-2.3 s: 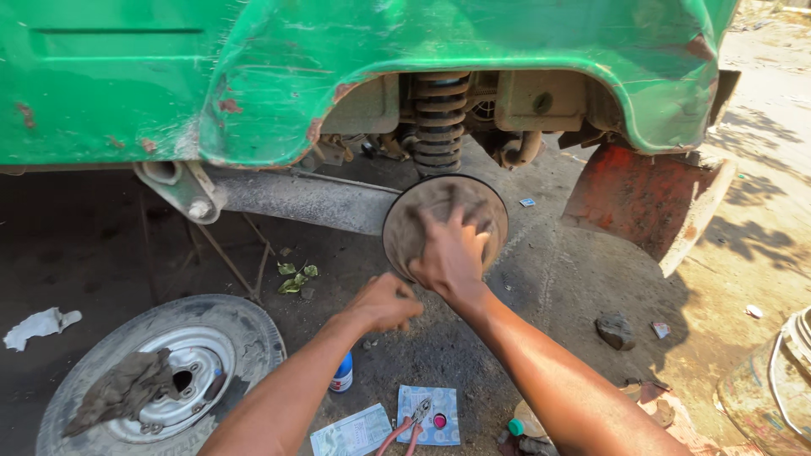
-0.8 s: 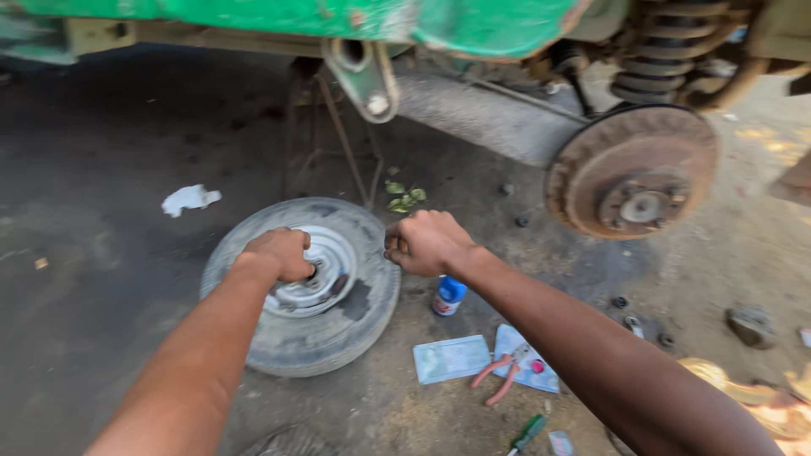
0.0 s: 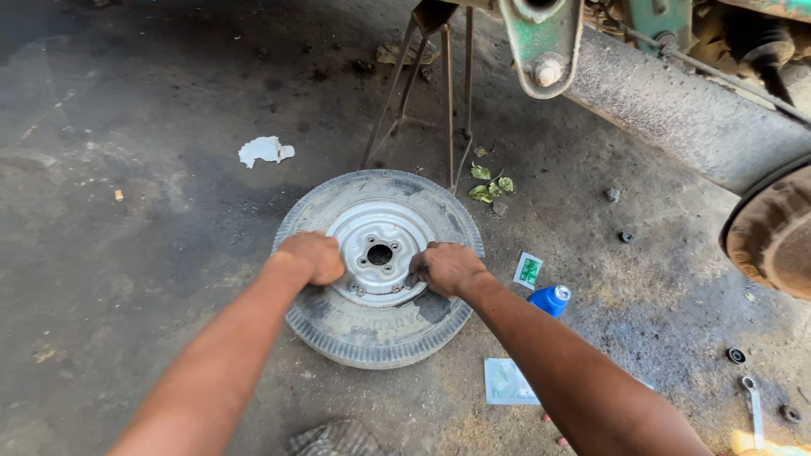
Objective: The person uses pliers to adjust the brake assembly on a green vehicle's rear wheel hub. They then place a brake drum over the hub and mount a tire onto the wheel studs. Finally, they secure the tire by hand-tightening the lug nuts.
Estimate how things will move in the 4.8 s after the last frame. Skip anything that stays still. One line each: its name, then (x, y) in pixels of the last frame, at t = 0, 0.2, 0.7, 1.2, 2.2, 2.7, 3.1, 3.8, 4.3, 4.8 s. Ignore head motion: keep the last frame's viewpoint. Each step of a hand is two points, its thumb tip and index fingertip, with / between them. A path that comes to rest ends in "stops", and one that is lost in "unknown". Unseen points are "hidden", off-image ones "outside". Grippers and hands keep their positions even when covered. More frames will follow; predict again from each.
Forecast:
wheel with dusty tire and silver rim: (379, 263) (379, 263) (379, 259) (377, 260) (431, 238) (607, 277) outside outside outside outside
dirty brown rag: (281, 337) (259, 354) (308, 386) stops
left hand: (325, 267)/(325, 263) (298, 305)/(291, 306) (295, 240)/(260, 251) (292, 217)/(306, 235) (283, 216)/(305, 215) (422, 226)/(424, 220) (786, 179)/(740, 172) (685, 209)/(687, 201) (658, 218)/(657, 202) (648, 211)/(637, 201)
right hand: (422, 275)/(416, 273) (427, 272)/(426, 270) (446, 246)/(486, 221) (424, 246)/(483, 230) (519, 219)/(591, 174) (769, 272)/outside outside outside outside outside

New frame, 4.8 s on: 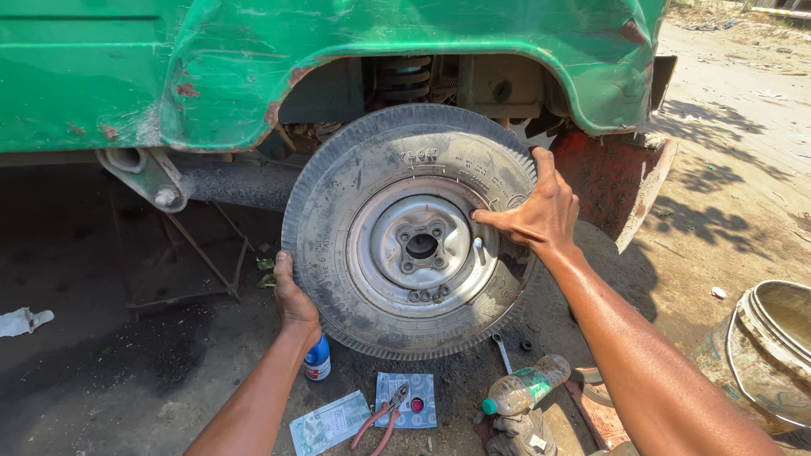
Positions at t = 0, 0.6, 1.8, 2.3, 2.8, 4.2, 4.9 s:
four-hole metal plate: (397, 400) (397, 400) (397, 400) (397, 400) (397, 400) (437, 340) (428, 241)
left hand: (278, 254)/(302, 245) (279, 266)/(303, 253) (293, 267)/(282, 284) (352, 292)/(409, 316) (394, 407)/(385, 391) (417, 340)/(414, 327) (401, 243)/(405, 233)
right hand: (474, 214)/(529, 154) (473, 212)/(525, 146) (478, 221)/(508, 163) (373, 398)/(365, 340) (442, 418)/(439, 402) (455, 339)/(454, 337) (442, 245)/(453, 244)

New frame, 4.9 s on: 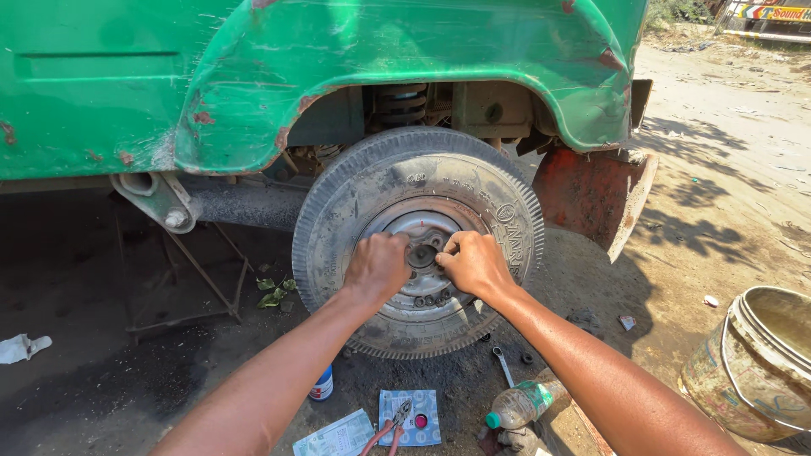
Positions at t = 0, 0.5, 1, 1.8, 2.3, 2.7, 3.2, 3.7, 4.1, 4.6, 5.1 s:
lug nut: (445, 294) (445, 294) (445, 294) (438, 296) (436, 265) stops
lug nut: (419, 301) (419, 301) (419, 301) (419, 301) (421, 298) (422, 296) (421, 290) (410, 267) stops
left hand: (397, 257)/(401, 247) (398, 262)/(401, 249) (393, 267)/(399, 248) (413, 316)/(410, 312) (412, 316)/(414, 309) (415, 314)/(416, 305) (407, 306)/(421, 292) (400, 288)/(410, 283) stops
right hand: (437, 258)/(447, 256) (437, 263)/(448, 258) (437, 274)/(443, 260) (446, 305)/(439, 298) (436, 269)/(436, 260) (442, 273)/(439, 264) (438, 275)/(438, 262) (438, 279)/(437, 262) (433, 278)/(443, 267) (431, 273)/(450, 269) (429, 275)/(439, 265)

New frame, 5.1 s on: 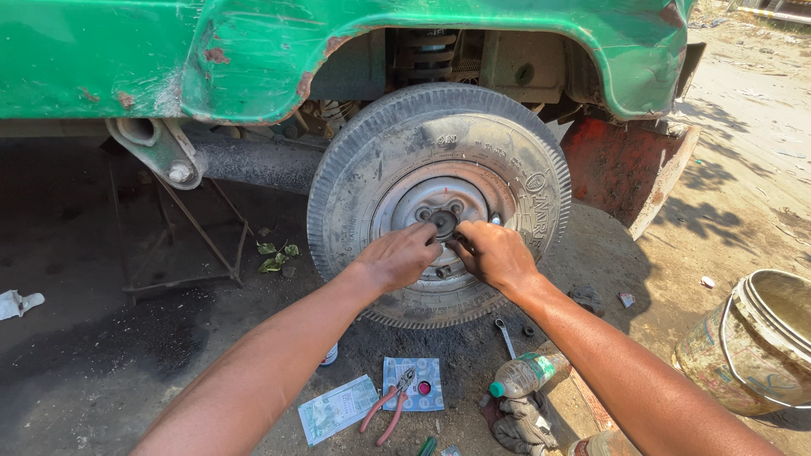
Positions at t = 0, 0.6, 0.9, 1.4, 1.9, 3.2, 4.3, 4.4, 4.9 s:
lug nut: (431, 237) (430, 237) (429, 236) (430, 218) (434, 213) (431, 213) (430, 214) (428, 215) hidden
lug nut: (442, 271) (442, 271) (442, 271) (442, 271) (442, 271) (459, 256) (490, 217) (485, 219) (480, 221)
left hand: (418, 256)/(428, 255) (417, 252)/(427, 252) (420, 252)/(427, 252) (425, 239)/(438, 229) (420, 222)/(441, 206) (419, 226)/(423, 229) (421, 235)/(433, 231) (412, 233)/(433, 231) (419, 244)/(454, 213)
right hand: (451, 245)/(462, 235) (457, 250)/(471, 237) (457, 248)/(465, 234) (458, 241)/(477, 242) (461, 238)/(471, 236) (453, 251)/(457, 255) (491, 216)/(475, 202) (489, 218)/(476, 201) (484, 223)/(472, 205)

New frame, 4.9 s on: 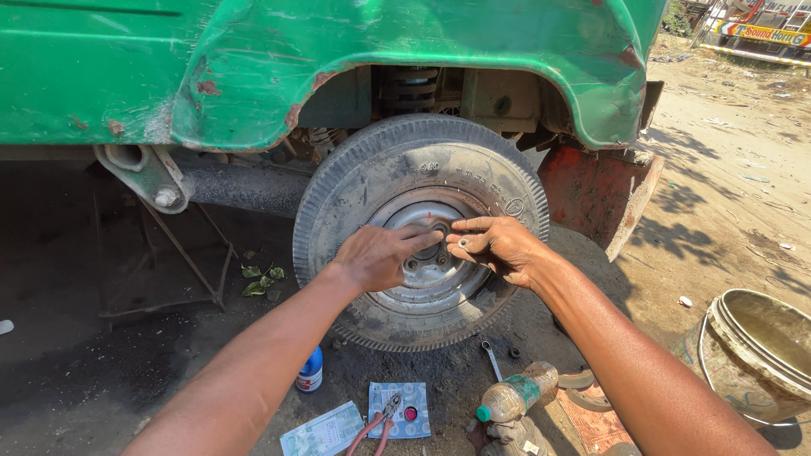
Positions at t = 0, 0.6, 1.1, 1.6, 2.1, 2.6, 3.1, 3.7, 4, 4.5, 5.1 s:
lug nut: (463, 243) (447, 230) (438, 228) stops
left hand: (404, 265)/(438, 235) (396, 260)/(436, 226) (399, 259)/(432, 223) (401, 251)/(424, 214) (404, 250)/(423, 216) stops
right hand: (467, 244)/(455, 227) (448, 236)/(450, 225) (444, 247)/(442, 227) (439, 248)/(446, 231) (439, 248)/(443, 234) (439, 250)/(440, 236) (438, 248)/(438, 235) (445, 252)/(439, 231) (442, 248)/(439, 235) (433, 242)/(459, 245) (441, 246)/(450, 241)

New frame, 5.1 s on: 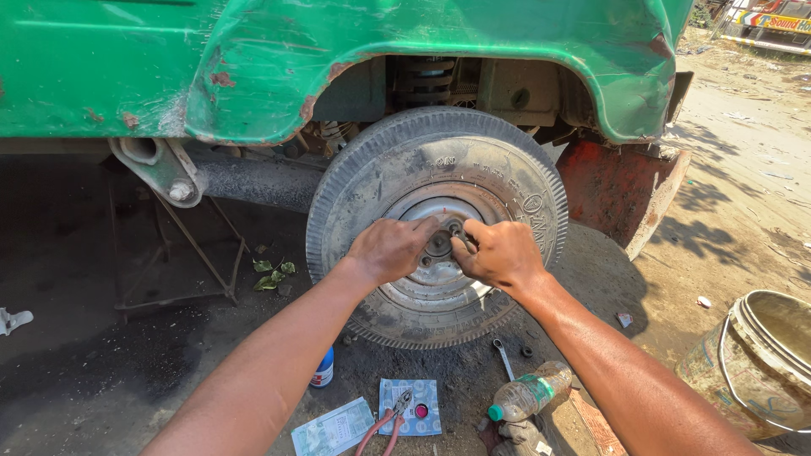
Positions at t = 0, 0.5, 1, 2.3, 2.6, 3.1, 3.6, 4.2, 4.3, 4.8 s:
lug nut: hidden hidden hidden hidden hidden hidden (445, 257) (424, 263) stops
left hand: (418, 244)/(439, 217) (418, 245)/(435, 223) (418, 243)/(438, 222) (419, 244)/(436, 222) (416, 244)/(434, 223) (417, 250)/(437, 226) (414, 249)/(437, 229) (398, 265)/(412, 251) stops
right hand: (457, 243)/(465, 238) (454, 247)/(456, 231) (452, 241)/(472, 236) (452, 245)/(457, 232) (451, 236)/(466, 233) (450, 239)/(465, 230) (445, 260)/(454, 247) (417, 272)/(432, 265) stops

